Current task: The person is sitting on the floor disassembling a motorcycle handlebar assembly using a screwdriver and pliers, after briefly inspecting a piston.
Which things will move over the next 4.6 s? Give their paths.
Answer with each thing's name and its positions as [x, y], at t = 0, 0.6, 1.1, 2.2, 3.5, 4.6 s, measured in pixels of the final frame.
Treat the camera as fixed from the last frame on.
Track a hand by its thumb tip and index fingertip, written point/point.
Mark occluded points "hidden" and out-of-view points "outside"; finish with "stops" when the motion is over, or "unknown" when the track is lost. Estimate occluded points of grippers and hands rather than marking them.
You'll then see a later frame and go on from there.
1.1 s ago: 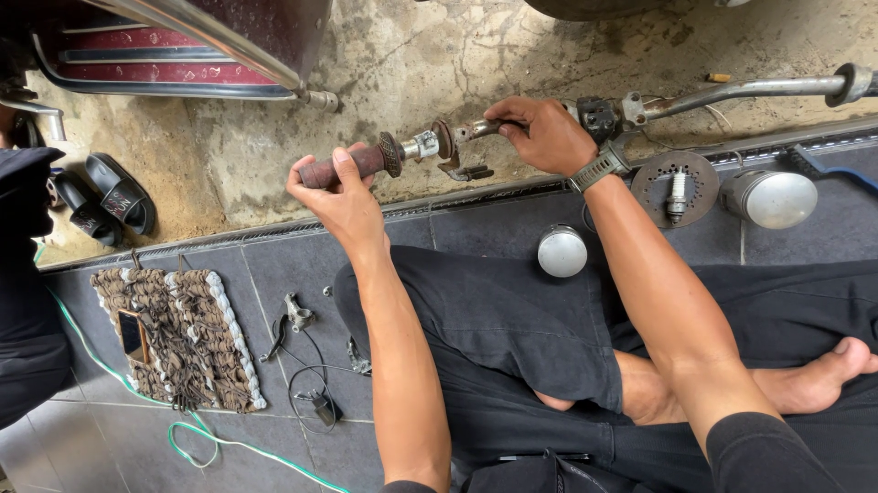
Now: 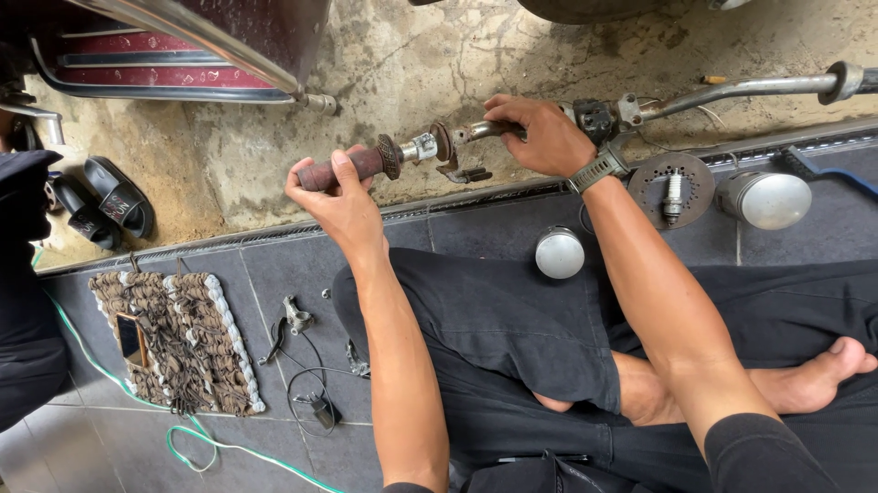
metal motorcycle handlebar assembly with grips: [590, 120] [589, 120] [588, 119] [591, 101] [594, 101] [606, 105]
left hand: [336, 155]/[312, 163] [340, 153]/[313, 163] [340, 151]/[313, 161] [348, 159]/[323, 169] [370, 156]/[328, 156] [370, 155]/[331, 155]
right hand: [500, 131]/[486, 114] [491, 127]/[490, 115] [492, 127]/[482, 114] [523, 120]/[483, 106] [505, 115]/[498, 96] [587, 217]/[566, 183]

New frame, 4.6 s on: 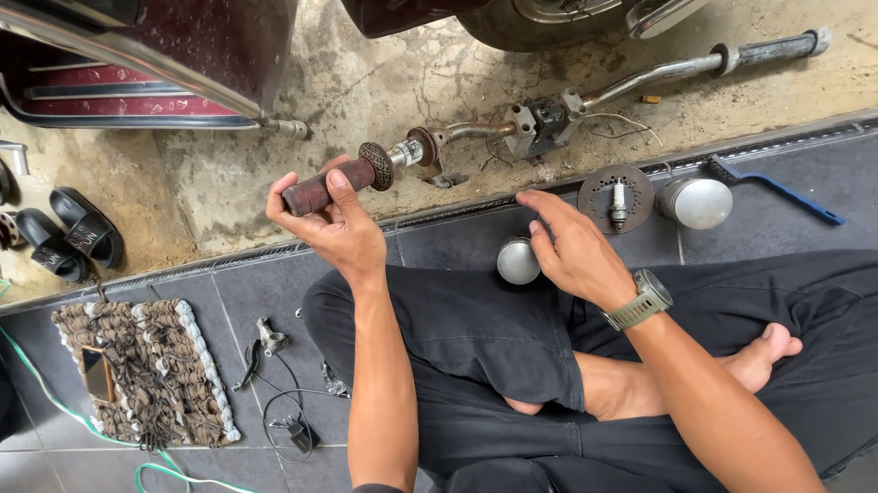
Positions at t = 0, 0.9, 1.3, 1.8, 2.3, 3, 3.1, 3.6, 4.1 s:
left hand: [331, 174]/[294, 175] [330, 174]/[311, 167] [344, 174]/[318, 168] [346, 182]/[321, 173] [344, 193]/[324, 188] [323, 204]/[321, 198] stops
right hand: [539, 225]/[518, 194] [505, 261]/[494, 237] [516, 242]/[509, 217] [527, 156]/[502, 104] [519, 137]/[515, 98] [506, 142]/[511, 93] [503, 141]/[510, 91] [509, 136]/[512, 88] [507, 131]/[510, 87]

